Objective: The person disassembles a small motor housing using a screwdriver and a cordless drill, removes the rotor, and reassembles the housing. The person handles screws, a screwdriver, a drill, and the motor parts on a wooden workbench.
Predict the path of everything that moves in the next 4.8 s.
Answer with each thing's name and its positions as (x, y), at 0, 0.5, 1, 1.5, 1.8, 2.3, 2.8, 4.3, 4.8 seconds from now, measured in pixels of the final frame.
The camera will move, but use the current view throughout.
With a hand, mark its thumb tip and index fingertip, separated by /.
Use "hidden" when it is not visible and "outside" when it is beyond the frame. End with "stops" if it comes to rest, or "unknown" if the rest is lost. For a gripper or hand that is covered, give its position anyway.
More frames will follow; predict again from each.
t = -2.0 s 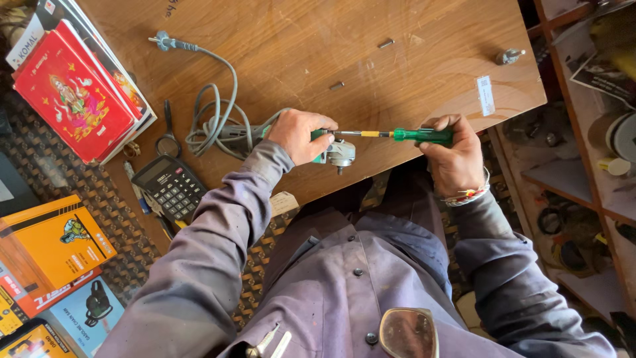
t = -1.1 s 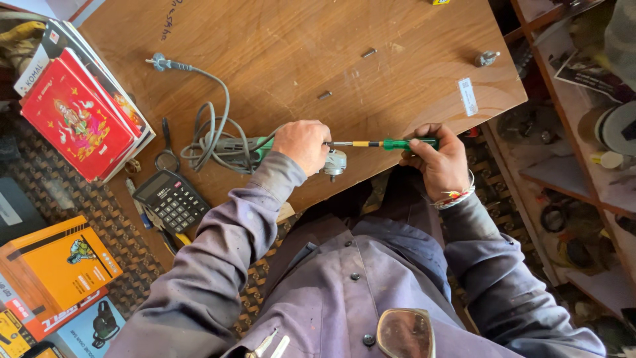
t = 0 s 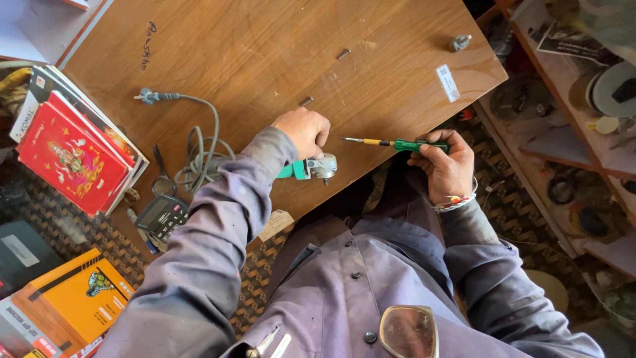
green-handled screwdriver: (397, 145) (401, 148) (399, 144) (380, 164) (372, 168) (352, 170) (350, 173) (346, 185) (351, 176)
green grinder motor body with cord: (282, 169) (282, 169) (266, 134) (266, 134) (261, 136) (249, 145) (248, 144) stops
silver metal gear head: (322, 167) (322, 167) (319, 131) (302, 128) (302, 126) (304, 139) (307, 139) (310, 154) (310, 151)
left hand: (318, 158)/(316, 146) (330, 121)/(322, 104) (296, 145)/(299, 110) (281, 159)/(290, 110) (278, 147)/(283, 112) (295, 164)/(283, 130) (297, 164)/(287, 130) (297, 178)/(287, 143) (299, 181)/(287, 144)
right hand: (425, 147)/(430, 138) (429, 152)/(433, 143) (425, 150)/(429, 143) (412, 164)/(410, 162) (383, 183)/(383, 175) (363, 176)/(365, 167) (362, 178)/(359, 173) (357, 181)/(353, 192) (364, 168)/(362, 174)

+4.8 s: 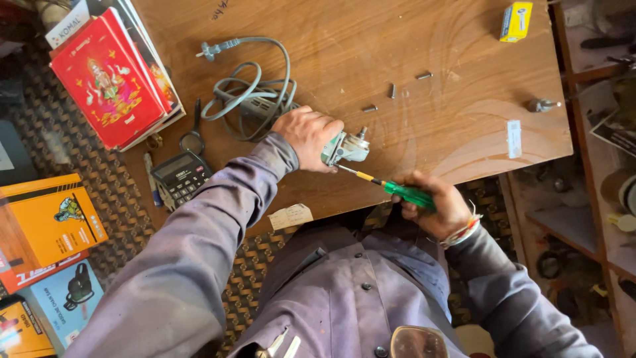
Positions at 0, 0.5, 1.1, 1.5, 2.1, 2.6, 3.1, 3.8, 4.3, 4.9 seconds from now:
right hand: (403, 181)/(397, 186) (389, 199)/(394, 188) (391, 201)/(392, 193) (390, 190)/(388, 188) (390, 195)/(383, 204) (409, 174)/(394, 193) (404, 196)/(409, 187) (404, 207)/(407, 192) (426, 185)/(414, 180) (416, 185)/(418, 175)

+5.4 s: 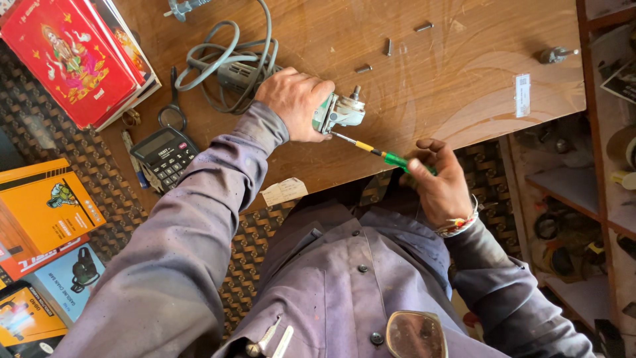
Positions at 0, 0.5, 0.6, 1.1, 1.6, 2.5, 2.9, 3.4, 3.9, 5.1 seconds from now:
green-handled screwdriver: (385, 156) (382, 154) (384, 156) (383, 149) (380, 150) (459, 148) (397, 178) (418, 115) (415, 87) (415, 87)
green grinder motor body with cord: (272, 92) (276, 92) (278, 80) (283, 75) (283, 72) (279, 86) (279, 86) (281, 119) (265, 188) (249, 146)
silver metal gear head: (347, 111) (350, 111) (355, 106) (353, 105) (352, 102) (347, 108) (345, 111) (345, 134) (320, 176) (360, 133)
small dark screw: (330, 132) (330, 132) (330, 132) (337, 125) (334, 122) (357, 85) (367, 69) stops
left hand: (326, 136)/(325, 92) (329, 143)/(342, 86) (332, 141)/(341, 104) (334, 126)/(339, 116) (330, 127)/(335, 114) (392, 78)/(396, 71) (386, 189)/(404, 157) (308, 131)/(316, 103) (287, 179)/(284, 162) (303, 160)/(289, 123)
right hand: (417, 168)/(422, 150) (422, 160)/(423, 149) (419, 152)/(413, 143) (415, 160)/(419, 148) (412, 164)/(416, 149) (485, 176)/(481, 158) (424, 189)/(406, 173) (439, 133)/(438, 113) (332, 189)/(309, 145) (362, 153)/(373, 113)

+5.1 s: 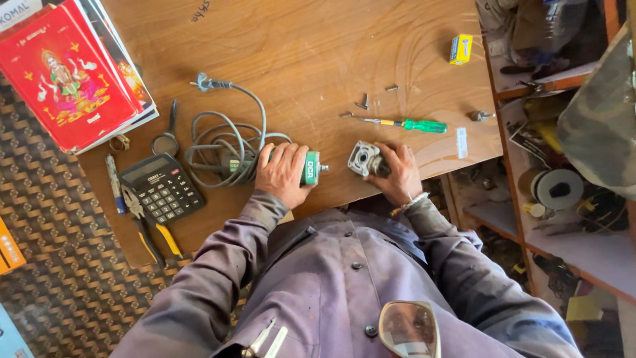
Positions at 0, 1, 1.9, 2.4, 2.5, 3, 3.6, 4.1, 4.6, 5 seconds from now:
silver metal gear head: (366, 160) (378, 150) stops
small metal pinion gear: (325, 168) (329, 166) (330, 165) (331, 166) (332, 166) (332, 166) (331, 165) (335, 166) (335, 165) (348, 165)
left hand: (313, 183)/(306, 147) (308, 183)/(308, 146) (310, 182)/(311, 146) (311, 182)/(311, 146) (311, 182)/(312, 146) (311, 182)/(312, 146) (312, 182)/(312, 146) (319, 189)/(319, 143) (326, 187)/(327, 147) (330, 184)/(328, 147)
right hand: (367, 178)/(379, 143) (334, 171)/(333, 164) (331, 172)/(334, 159) (334, 173)/(338, 158) (332, 172)/(334, 163) (337, 171)/(338, 162) (335, 165)/(335, 162) (341, 170)/(339, 158) (332, 170)/(335, 155) (345, 169)/(348, 159)

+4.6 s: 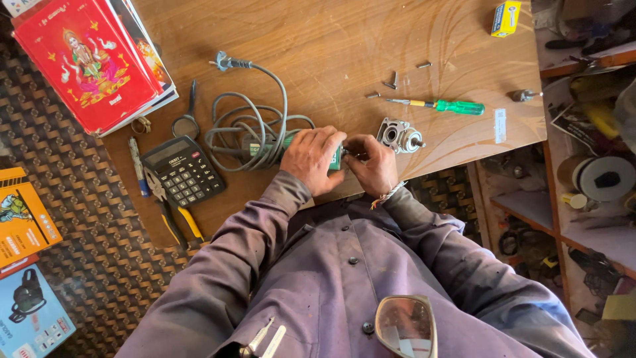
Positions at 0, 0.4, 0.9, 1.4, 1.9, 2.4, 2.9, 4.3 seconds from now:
silver metal gear head: (400, 136) (400, 136) (400, 136) (400, 136) (400, 136) (400, 136) (388, 154) (256, 127)
small metal pinion gear: (350, 152) (363, 153) (374, 160) (376, 159) (372, 126) (366, 127) stops
left hand: (340, 175)/(341, 133) (343, 172)/(342, 133) (345, 163)/(344, 148) (346, 164)/(341, 150) (345, 171)/(348, 134) (344, 167)/(348, 135) (361, 175)/(360, 133) (255, 144)/(245, 105)
right hand: (347, 157)/(350, 142) (360, 157)/(363, 146) (370, 167)/(377, 152) (372, 165)/(379, 151) (369, 128)/(371, 120) (388, 153)/(409, 113) (382, 173)/(409, 136) (380, 177)/(394, 129)

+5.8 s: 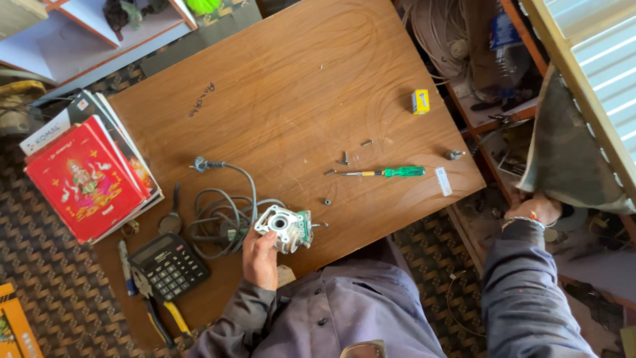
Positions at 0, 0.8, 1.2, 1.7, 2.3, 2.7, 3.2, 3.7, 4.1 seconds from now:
green-handled screwdriver: (384, 172) (389, 167) (377, 178) (323, 239) (309, 252) (313, 253) (272, 321) outside outside
silver metal gear head: (281, 227) (276, 207) (257, 215) (254, 217) (245, 221) (239, 224) (261, 241) (267, 250) (275, 253)
left hand: (271, 235)/(277, 214) (244, 198)/(285, 193) (221, 210)/(264, 201) (224, 212)/(258, 205) (220, 214)/(251, 205) (237, 225)/(244, 203) (237, 236)/(259, 216) (250, 243)/(270, 228) (261, 242)/(282, 234)
right hand: (542, 185)/(554, 180) (413, 177)/(414, 154) (401, 194)/(402, 185) (356, 241)/(346, 242) (338, 251)/(323, 253) (344, 245)/(332, 254) (410, 351)/(362, 338) outside outside

